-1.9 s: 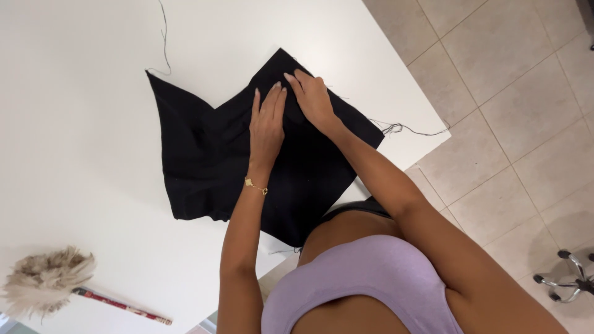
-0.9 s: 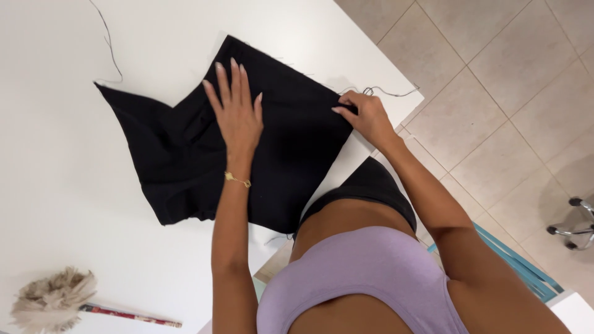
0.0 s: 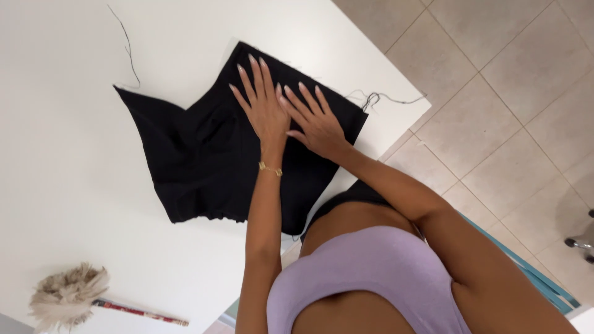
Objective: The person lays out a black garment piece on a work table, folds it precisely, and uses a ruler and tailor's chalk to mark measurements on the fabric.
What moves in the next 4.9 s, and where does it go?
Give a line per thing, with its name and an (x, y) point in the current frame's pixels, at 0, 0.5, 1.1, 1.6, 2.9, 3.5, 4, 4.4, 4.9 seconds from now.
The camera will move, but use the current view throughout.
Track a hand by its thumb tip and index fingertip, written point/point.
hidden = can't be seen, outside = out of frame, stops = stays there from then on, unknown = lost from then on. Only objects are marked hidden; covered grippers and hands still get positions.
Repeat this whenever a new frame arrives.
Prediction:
left hand: (279, 84)/(263, 61) (263, 71)/(247, 45) (291, 93)/(265, 75) (276, 67)/(253, 46) outside outside outside outside outside
right hand: (283, 132)/(279, 98) (315, 108)/(329, 72) (326, 117)/(328, 84) (327, 135)/(323, 101) outside outside outside outside outside

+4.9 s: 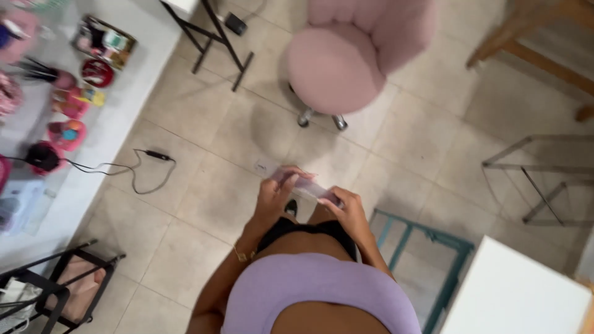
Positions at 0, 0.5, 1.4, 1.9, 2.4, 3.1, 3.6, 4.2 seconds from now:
clear plastic ruler: (297, 183) (323, 55) (102, 172) (104, 160) (150, 109) (168, 111) (164, 126) (197, 231)
white tailor's chalk: hidden hidden hidden hidden hidden hidden (88, 90) (178, 222)
left hand: (297, 179)/(305, 170) (221, 77)/(235, 39) (63, 151)/(75, 140) (61, 146)/(75, 135) (131, 118)/(125, 112) (171, 110)/(153, 117) (159, 126)/(144, 131) (168, 240)/(166, 240)
right hand: (320, 202)/(327, 202) (315, 84)/(320, 101) (126, 14)/(147, 13) outside (73, 83)/(78, 83) (94, 95)/(82, 99) (93, 93)/(91, 92) (176, 220)/(182, 217)

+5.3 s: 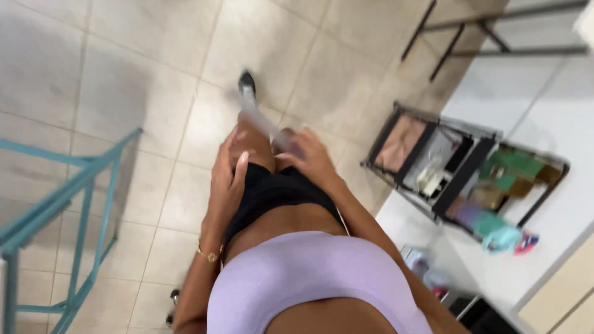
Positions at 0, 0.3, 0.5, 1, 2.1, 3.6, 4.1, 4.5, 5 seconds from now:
clear plastic ruler: (267, 126) outside outside outside outside hidden hidden outside outside
white tailor's chalk: (260, 120) outside outside hidden hidden hidden hidden hidden hidden
left hand: (242, 148)/(234, 124) outside outside unknown
right hand: (278, 152)/(287, 136) (377, 21)/(386, 32) outside outside unknown

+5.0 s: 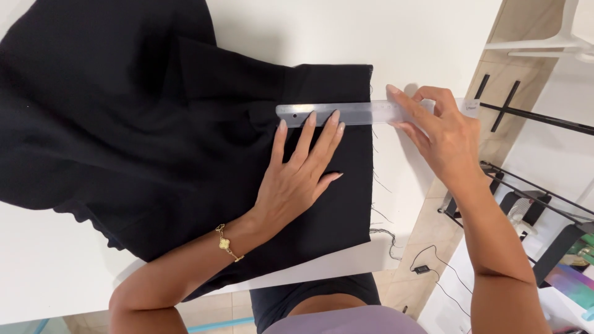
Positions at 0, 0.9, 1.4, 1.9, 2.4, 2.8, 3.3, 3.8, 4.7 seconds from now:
white tailor's chalk: hidden (370, 111) (346, 69) (375, 48) (376, 86) (396, 83) (383, 75) (383, 60) (334, 90)
left hand: (341, 168)/(344, 126) (341, 171)/(336, 123) (341, 172)/(337, 124) (340, 172)/(337, 124) (343, 170)/(338, 123) (343, 161)/(338, 121) (332, 122)/(338, 124) (326, 117)/(339, 115) (340, 131)/(333, 122)
right hand: (399, 118)/(394, 94) (356, 123)/(361, 102) (333, 78)/(345, 60) (357, 49)/(373, 50) (363, 93)/(365, 89) (383, 88)/(388, 85) (365, 79)/(366, 75) (368, 62)/(370, 58) (328, 93)/(339, 81)

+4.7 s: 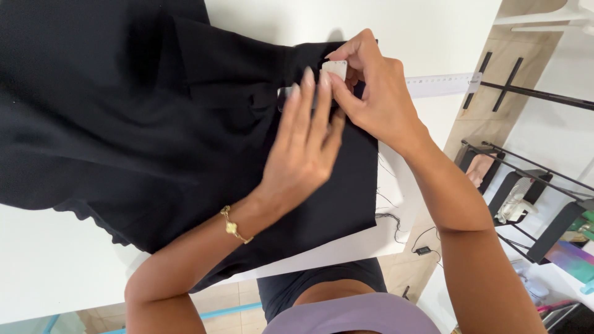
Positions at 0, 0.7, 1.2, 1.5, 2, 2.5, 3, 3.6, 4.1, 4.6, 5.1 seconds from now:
black garment piece: (172, 128) (172, 128) (172, 128) (172, 128) (172, 128) (172, 128) (172, 128) (172, 128) (220, 168) (207, 158) (180, 135)
clear plastic ruler: (385, 90) (381, 90) (379, 92) (379, 92) (377, 92) (377, 93) (377, 94) (371, 92) (397, 119) (427, 120) (394, 153)
white tailor's chalk: (334, 71) (340, 64) (328, 73) (325, 70) (367, 38) (341, 72) (367, 32) (473, 81) (490, 169) (417, 186) (378, 223)
left hand: (342, 114)/(334, 105) (343, 130)/(339, 97) (339, 130)/(335, 100) (340, 129)/(335, 101) (340, 130)/(337, 103) (339, 129)/(337, 103) (337, 130)/(337, 104) (331, 127)/(333, 99) (264, 204)/(243, 186) (218, 210)/(180, 209) (206, 188)/(167, 171)
right hand: (328, 74)/(340, 61) (339, 62)/(342, 52) (324, 78)/(331, 71) (322, 68)/(334, 66) (361, 35)/(373, 32) (339, 67)/(351, 70) (370, 31)/(386, 20) (467, 75)/(474, 78) (485, 166)/(492, 170) (416, 184)/(418, 185) (370, 222)/(375, 218)

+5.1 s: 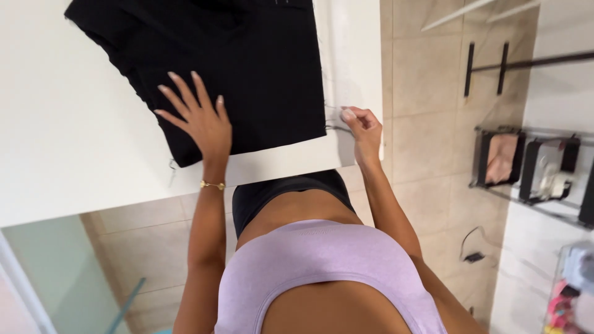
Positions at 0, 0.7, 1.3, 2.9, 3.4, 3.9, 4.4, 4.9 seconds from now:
black garment piece: (204, 51) (199, 35) stops
clear plastic ruler: (340, 51) (295, 62) (282, 59) (282, 63) (284, 64) (282, 65) (284, 67) (290, 94)
white tailor's chalk: (348, 115) (310, 127) (317, 81) hidden hidden hidden (296, 69) (321, 91)
left hand: (223, 95)/(198, 72) (289, 66)/(285, 17) (294, 72)/(287, 20) (290, 76)/(277, 17) (289, 75)/(278, 15) (289, 76)/(277, 18) (288, 76)/(278, 18) (299, 110)/(285, 54)
right hand: (341, 113)/(346, 113) (306, 124)/(309, 129) (314, 78)/(315, 85) (335, 4)/outside (292, 14)/(294, 22) (288, 17)/(287, 21) (297, 77)/(299, 71) (321, 95)/(323, 92)

